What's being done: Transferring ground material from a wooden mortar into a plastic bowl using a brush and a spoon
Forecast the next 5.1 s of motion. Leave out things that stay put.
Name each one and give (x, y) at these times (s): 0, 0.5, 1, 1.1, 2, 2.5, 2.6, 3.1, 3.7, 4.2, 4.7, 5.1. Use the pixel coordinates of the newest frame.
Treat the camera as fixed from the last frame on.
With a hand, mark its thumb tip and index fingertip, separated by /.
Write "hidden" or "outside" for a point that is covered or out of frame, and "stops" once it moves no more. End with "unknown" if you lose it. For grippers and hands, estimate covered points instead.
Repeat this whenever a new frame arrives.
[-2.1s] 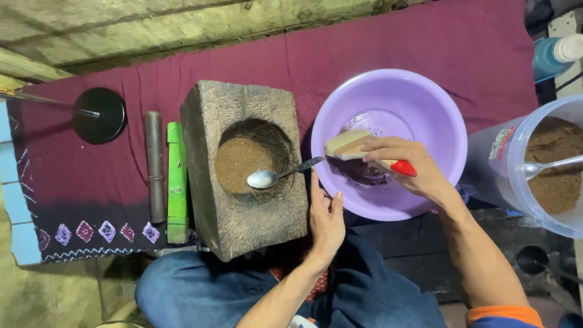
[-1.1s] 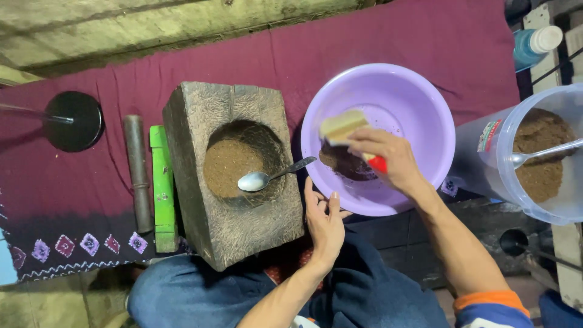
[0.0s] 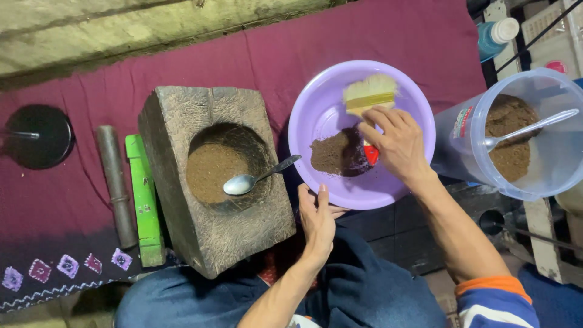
paintbrush with red-tipped wooden handle: (370, 114) (380, 139) (374, 142) (364, 123) (392, 129) (398, 134) (396, 135) (399, 127) (399, 147) (387, 153) (395, 150) (396, 157)
left hand: (321, 188)/(317, 182) (322, 190)/(319, 186) (323, 190)/(321, 186) (324, 191)/(322, 187) (323, 191)/(321, 189) (320, 189)/(320, 187) (321, 190)/(321, 189) (322, 189)/(323, 199) (325, 190)/(327, 196) (325, 192)/(325, 190) stops
right hand: (363, 128)/(363, 128) (374, 149)/(372, 150) (371, 151)/(366, 152) (357, 134)/(354, 136) (382, 141)/(377, 142) (392, 141)/(388, 142) (387, 141)/(386, 143) (400, 129)/(409, 133) (381, 147)/(401, 145) (377, 139)/(384, 140) (389, 145)/(394, 144) (397, 156)/(400, 152)

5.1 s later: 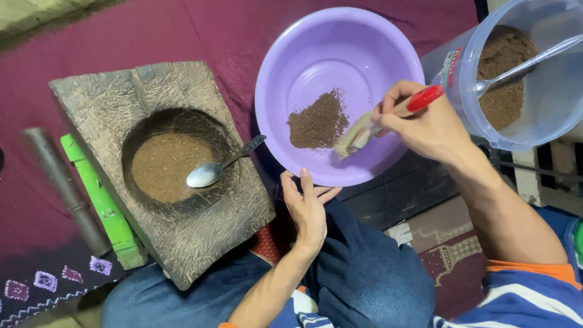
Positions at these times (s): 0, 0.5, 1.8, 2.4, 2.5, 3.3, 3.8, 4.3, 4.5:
paintbrush with red-tipped wooden handle: (375, 125) (389, 141) (324, 142) (317, 149) (316, 126) (374, 183) (330, 185) (373, 178) (327, 164)
left hand: (302, 173)/(303, 169) (301, 173)/(303, 170) (313, 175)/(308, 172) (327, 186)/(310, 171) (327, 187)/(310, 171) (319, 197)/(301, 174) (285, 189)/(303, 175) (316, 182)/(293, 170) (319, 183)/(288, 166)
right hand: (376, 123)/(380, 117) (392, 136)/(394, 131) (322, 128)/(329, 143) (300, 119)/(318, 142) (303, 91)/(317, 117) (387, 186)/(384, 190) (328, 191)/(333, 195) (380, 170)/(379, 179) (340, 157)/(342, 165)

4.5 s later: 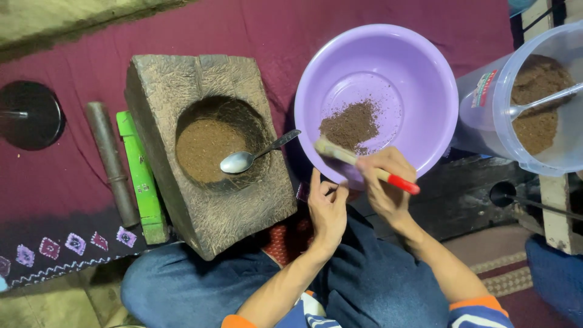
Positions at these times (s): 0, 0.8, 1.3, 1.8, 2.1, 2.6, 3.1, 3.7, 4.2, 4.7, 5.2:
paintbrush with red-tipped wooden handle: (357, 162) (367, 119) (370, 115) (346, 114) (349, 112) (368, 144) (402, 130) (422, 159) (396, 162) (401, 165) (418, 176)
left hand: (343, 185)/(315, 166) (345, 184)/(315, 167) (345, 185)/(315, 168) (345, 185)/(315, 167) (345, 186)/(315, 168) (346, 183)/(315, 166) (343, 192)/(331, 184) (352, 116)/(365, 112) (355, 125)/(357, 116) (344, 113)/(355, 111) (342, 104)/(356, 104)
right hand: (371, 157)/(371, 165) (386, 88)/(376, 109) (398, 85)/(382, 106) (350, 94)/(354, 100) (352, 89)/(354, 102) (366, 142)/(382, 156) (416, 137)/(412, 146) (452, 181)/(434, 183) (416, 180)/(412, 184) (414, 175)/(412, 179) (414, 170)/(414, 176)

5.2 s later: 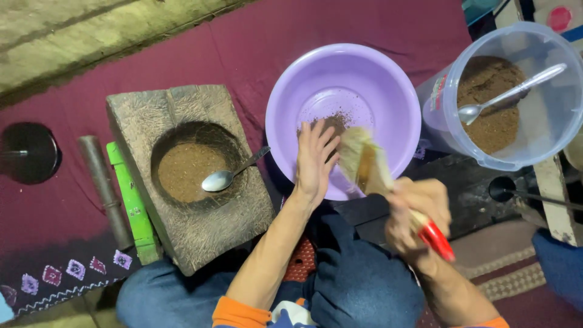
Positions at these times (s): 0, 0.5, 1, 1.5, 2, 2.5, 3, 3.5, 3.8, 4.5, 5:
paintbrush with red-tipped wooden handle: (384, 182) (383, 171) (353, 165) (404, 110) (391, 19) (375, 46) stops
metal spoon with dark handle: (235, 172) (235, 172) (235, 172) (235, 172) (235, 172) (235, 172) (235, 172) (235, 172) (233, 172) (229, 155) (229, 131)
left hand: (300, 122)/(321, 119) (285, 125)/(324, 116) (292, 130)/(334, 117) (314, 157)/(301, 131) (320, 191)/(317, 174) (318, 204)/(318, 209) (240, 235)/(214, 211) (173, 204)/(103, 176) (170, 203)/(121, 171) (159, 288)/(135, 256) outside
right hand: (373, 178)/(375, 183) (387, 201)/(386, 188) (359, 195)/(356, 186) (398, 133)/(400, 127) (374, 34)/(383, 25) (347, 122)/(359, 148) (308, 199)/(309, 189) (285, 210)/(283, 195) (246, 186)/(239, 172) (242, 149)/(241, 150) (227, 141)/(227, 133)

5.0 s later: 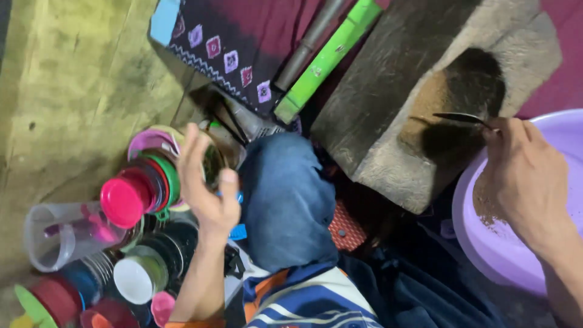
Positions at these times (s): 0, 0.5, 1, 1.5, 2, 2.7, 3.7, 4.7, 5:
metal spoon with dark handle: (474, 119) (459, 99) (463, 108) (467, 126) (464, 117) (461, 113) (453, 115) (441, 116) (453, 117)
left hand: (226, 172)/(203, 138) (393, 143)/(372, 114) (477, 70)/(519, 1) (470, 79)/(494, 10) (465, 83)/(493, 11) (459, 86)/(488, 13) (462, 86)/(484, 20) stops
right hand: (491, 133)/(495, 126) (485, 123)/(483, 99) (449, 107)/(446, 87) (476, 111)/(476, 96) (459, 105)/(449, 86) (434, 113)/(452, 93) (449, 127)/(450, 120) (437, 123)/(449, 120) (454, 126)/(460, 123)

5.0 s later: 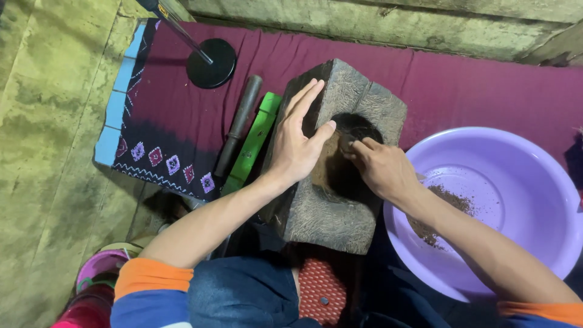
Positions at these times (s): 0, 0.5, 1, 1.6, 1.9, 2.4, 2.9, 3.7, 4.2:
metal spoon with dark handle: (358, 149) (355, 143) (347, 143) (350, 143) (361, 148) (357, 154) (348, 156) (338, 153) (338, 147)
right hand: (354, 156)/(357, 152) (355, 148)/(353, 144) (337, 151)/(342, 146) (342, 147)/(349, 146) (359, 158)/(370, 158) (351, 163)/(351, 160) (344, 169)/(346, 164) (329, 160)/(332, 156) (333, 154)/(337, 153)

